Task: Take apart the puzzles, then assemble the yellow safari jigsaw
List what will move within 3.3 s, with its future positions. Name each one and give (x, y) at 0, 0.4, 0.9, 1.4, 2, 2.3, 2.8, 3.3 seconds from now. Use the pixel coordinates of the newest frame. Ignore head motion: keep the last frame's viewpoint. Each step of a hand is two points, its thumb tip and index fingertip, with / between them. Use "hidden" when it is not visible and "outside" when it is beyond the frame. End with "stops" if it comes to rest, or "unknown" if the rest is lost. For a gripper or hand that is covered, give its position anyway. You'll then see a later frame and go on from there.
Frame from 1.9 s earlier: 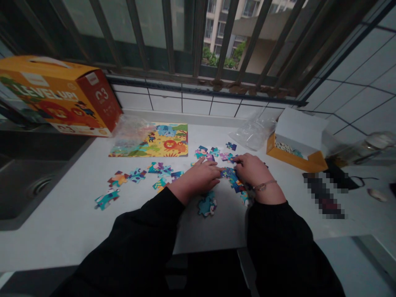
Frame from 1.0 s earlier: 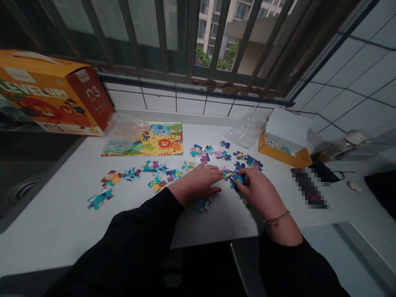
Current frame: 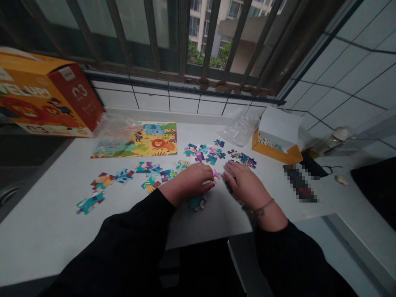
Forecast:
light blue puzzle piece: (197, 203) (197, 203) (197, 203) (197, 203) (197, 203) (197, 203) (186, 202) (187, 202)
left hand: (213, 184)/(214, 182) (209, 181)/(212, 172) (208, 181)/(212, 172) (208, 181)/(212, 172) (208, 177)/(212, 170) (207, 179)/(210, 171) (199, 224)/(205, 208) (195, 220)/(198, 206)
right hand: (224, 174)/(222, 167) (225, 167)/(226, 159) (244, 170)/(248, 161) (246, 166)/(252, 160) (255, 200)/(257, 184) (264, 193)/(272, 183) (219, 204)/(219, 189) (218, 207)/(216, 193)

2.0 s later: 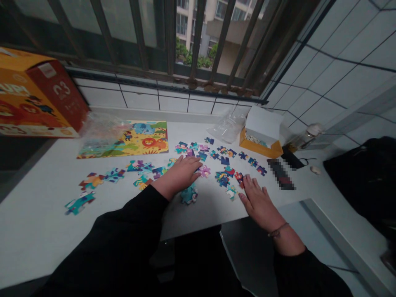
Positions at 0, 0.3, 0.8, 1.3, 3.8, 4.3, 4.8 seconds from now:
navy puzzle piece with yellow streak: (222, 178) (222, 178) (222, 178) (222, 178) (212, 183) (196, 192) (196, 195)
light blue puzzle piece: (189, 195) (189, 195) (178, 196) (179, 196) hidden hidden hidden
left hand: (200, 173)/(203, 166) (198, 175)/(201, 167) (191, 217)/(197, 202) (188, 214)/(190, 201) unknown
right hand: (243, 192)/(245, 177) (250, 185)/(258, 176) (210, 197)/(210, 184) (210, 200)/(207, 187) (212, 188)/(208, 181) (228, 168)/(226, 165) unknown

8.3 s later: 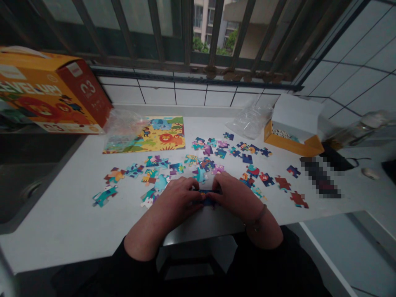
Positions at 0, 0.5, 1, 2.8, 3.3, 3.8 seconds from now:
navy puzzle piece with yellow streak: (204, 199) (204, 197) (202, 190) (199, 191) stops
left hand: (199, 204)/(203, 200) (197, 203)/(202, 199) (193, 197)/(200, 192) unknown
right hand: (210, 194)/(215, 190) (262, 175)/(267, 179) (271, 172)/(274, 172) (254, 160)/(251, 158) (254, 160)/(251, 158) (260, 158)/(255, 157)

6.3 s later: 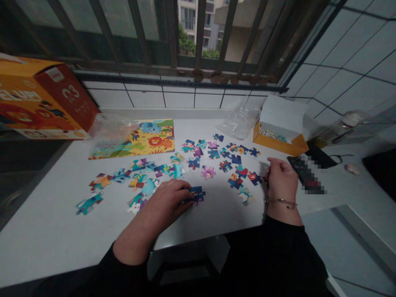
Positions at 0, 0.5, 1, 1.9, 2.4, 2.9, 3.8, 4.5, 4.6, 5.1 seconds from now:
left hand: (191, 200)/(194, 201) (190, 199)/(192, 200) (189, 199)/(191, 200) (199, 206)/(197, 206) (157, 180)/(149, 167) (160, 179)/(152, 168) (195, 206)/(196, 195) stops
right hand: (271, 161)/(266, 160) (276, 160)/(272, 158) (281, 159)/(279, 159) (276, 160)/(274, 159) (276, 160)/(275, 159) (302, 168)/(303, 164) (313, 172)/(307, 172) (310, 171)/(304, 172) (310, 170)/(303, 172) (358, 179)/(357, 170)

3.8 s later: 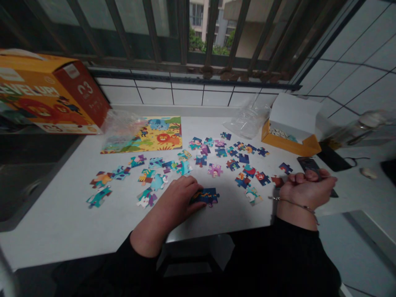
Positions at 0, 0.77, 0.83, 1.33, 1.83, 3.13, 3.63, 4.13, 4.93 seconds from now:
rust-brown puzzle piece: (277, 181) (277, 181) (277, 181) (277, 181) (277, 181) (275, 174) stops
rust-brown puzzle piece: hidden hidden hidden (295, 198) (291, 198) hidden hidden (288, 184) (288, 184)
navy puzzle piece with red figure: (263, 178) (263, 178) (263, 178) (263, 178) (263, 178) (263, 178) (257, 172) hidden hidden
right hand: (326, 174)/(320, 174) (323, 173)/(316, 174) (323, 172)/(316, 174) (378, 183)/(377, 173) (292, 188)/(291, 187) (284, 168)/(278, 170) (250, 172)/(254, 173) (234, 163)/(232, 167) (258, 151)/(254, 155)

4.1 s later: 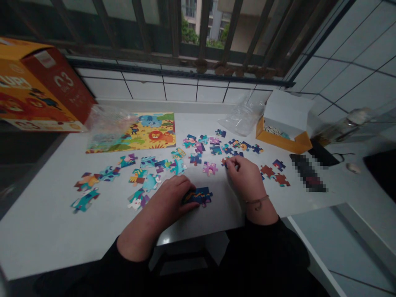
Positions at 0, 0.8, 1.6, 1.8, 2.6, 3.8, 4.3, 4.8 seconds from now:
navy puzzle piece with yellow streak: (193, 196) (192, 197) (195, 198) (194, 198) (196, 198) (194, 184) (192, 184) (195, 185)
navy puzzle piece with purple tab: (205, 195) (205, 196) (205, 197) (204, 198) (205, 198) (204, 183) (202, 183) (208, 183)
teal and pink puzzle piece: (190, 141) (190, 141) (189, 142) (187, 143) (193, 128) (196, 131) stops
left hand: (195, 203)/(194, 195) (194, 203)/(195, 193) (196, 204)/(195, 194) (197, 206)/(194, 195) (198, 207)/(194, 196) (189, 191)/(190, 185) stops
right hand: (229, 161)/(227, 165) (253, 149)/(249, 153) (189, 148)/(189, 139) (194, 147)/(189, 142) (194, 131)/(197, 128) (214, 189)/(204, 184) (214, 186)/(205, 189) (212, 171)/(209, 165)

